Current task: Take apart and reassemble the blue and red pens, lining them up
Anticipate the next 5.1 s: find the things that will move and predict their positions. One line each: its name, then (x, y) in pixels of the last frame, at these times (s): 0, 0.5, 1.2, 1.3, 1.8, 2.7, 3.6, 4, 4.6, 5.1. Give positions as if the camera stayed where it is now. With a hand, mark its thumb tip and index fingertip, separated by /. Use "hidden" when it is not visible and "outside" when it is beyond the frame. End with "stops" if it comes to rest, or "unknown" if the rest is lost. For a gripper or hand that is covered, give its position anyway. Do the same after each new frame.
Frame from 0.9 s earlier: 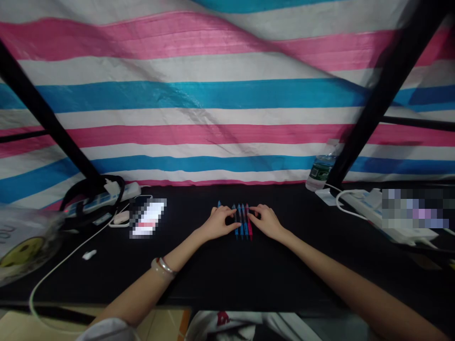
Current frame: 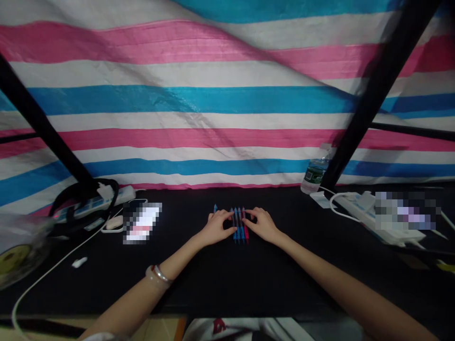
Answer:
blue pen: (215, 208) (215, 208) (215, 208) (215, 208) (216, 206) (218, 200) (233, 212) (240, 211) (240, 206) (240, 207)
left hand: (236, 229)/(235, 213) (235, 229)/(235, 214) (235, 229)/(237, 213) (235, 229)/(237, 213) (225, 215)/(221, 201) (220, 204)/(219, 204) (234, 215)/(233, 210) (223, 207)/(229, 215) (222, 205)/(225, 211) (222, 205)/(224, 212)
right hand: (243, 219)/(243, 214) (244, 218)/(244, 212) (245, 219)/(244, 211) (245, 219)/(244, 210) (245, 219)/(243, 210) (250, 210)/(246, 206) (250, 206)/(254, 219) (255, 202)/(259, 218) stops

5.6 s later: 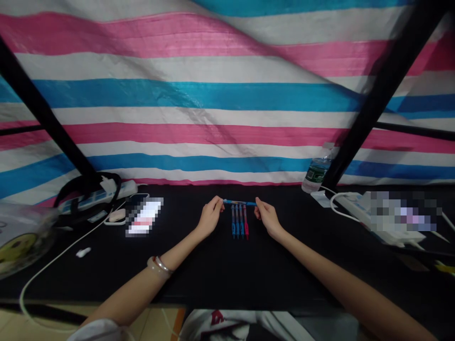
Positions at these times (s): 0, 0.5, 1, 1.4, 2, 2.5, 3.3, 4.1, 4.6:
right hand: (257, 198)/(257, 212) (256, 199)/(255, 212) (255, 199)/(254, 212) (255, 201)/(254, 212) (257, 200)/(254, 212) (248, 209)/(245, 217) (252, 208)/(243, 204) stops

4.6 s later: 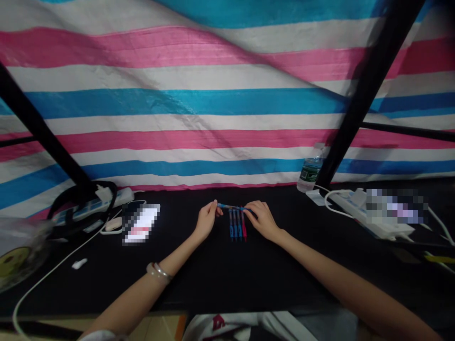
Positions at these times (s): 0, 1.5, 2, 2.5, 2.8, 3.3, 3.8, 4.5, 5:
blue pen: (230, 207) (219, 196) (219, 197) (224, 200) (224, 200) (226, 202) (226, 202) (237, 208) (235, 209)
right hand: (246, 212)/(243, 210) (254, 204)/(255, 200) (254, 204)/(255, 199) (253, 208)/(250, 203) (252, 208)/(248, 203) (253, 208)/(248, 203) (255, 207)/(250, 202) (251, 211)/(247, 207) (248, 212)/(244, 208)

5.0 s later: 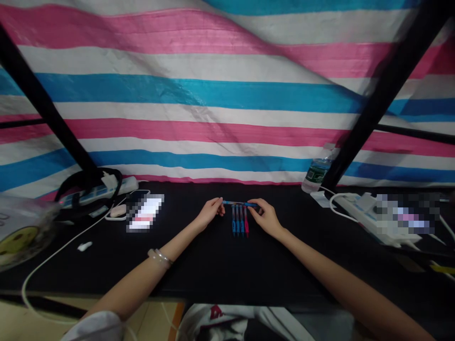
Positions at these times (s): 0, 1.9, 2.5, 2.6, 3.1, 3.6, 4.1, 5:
blue pen: (239, 204) (236, 202) (236, 199) (237, 198) (235, 201) (231, 203) (225, 203) (221, 209)
left hand: (223, 197)/(223, 208) (222, 195)/(220, 207) (221, 194)/(223, 202) (222, 194)/(223, 203) (221, 194)/(223, 202) (218, 193)/(220, 201) (221, 195)/(215, 187) (221, 194)/(216, 188)
right hand: (251, 208)/(248, 203) (257, 201)/(258, 211) (255, 202)/(256, 211) (254, 202)/(255, 206) (252, 206)/(252, 208) (247, 212)/(250, 217) (244, 215)/(247, 218) (254, 204)/(251, 208)

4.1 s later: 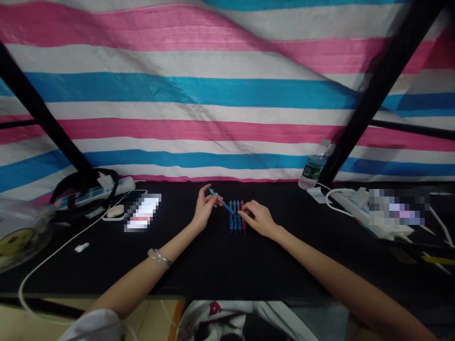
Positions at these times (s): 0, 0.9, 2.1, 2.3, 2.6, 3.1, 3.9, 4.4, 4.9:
blue pen: (222, 202) (218, 207) (215, 209) (212, 211) (217, 214) (223, 216) (226, 217) stops
left hand: (218, 194)/(212, 185) (217, 193)/(213, 186) (219, 193)/(215, 190) (219, 194)/(212, 197) (223, 205)/(218, 203) (227, 210)/(225, 205) (227, 209)/(227, 201) stops
right hand: (241, 213)/(244, 215) (250, 202)/(248, 206) (250, 202)/(248, 205) (250, 203)/(248, 205) (250, 203)/(248, 205) (250, 204)/(246, 205) (247, 206)/(244, 208) (247, 207)/(244, 210) (245, 209)/(242, 207)

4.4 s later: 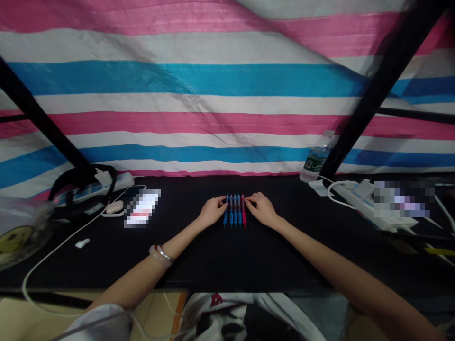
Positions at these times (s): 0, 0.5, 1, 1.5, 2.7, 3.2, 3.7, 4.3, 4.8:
left hand: (228, 203)/(228, 197) (230, 205)/(228, 198) (229, 206)/(228, 198) (227, 203)/(226, 199) (223, 201)/(222, 203) (224, 201)/(223, 203) (242, 213)/(243, 207) (247, 227)/(254, 213) (244, 219)/(247, 218)

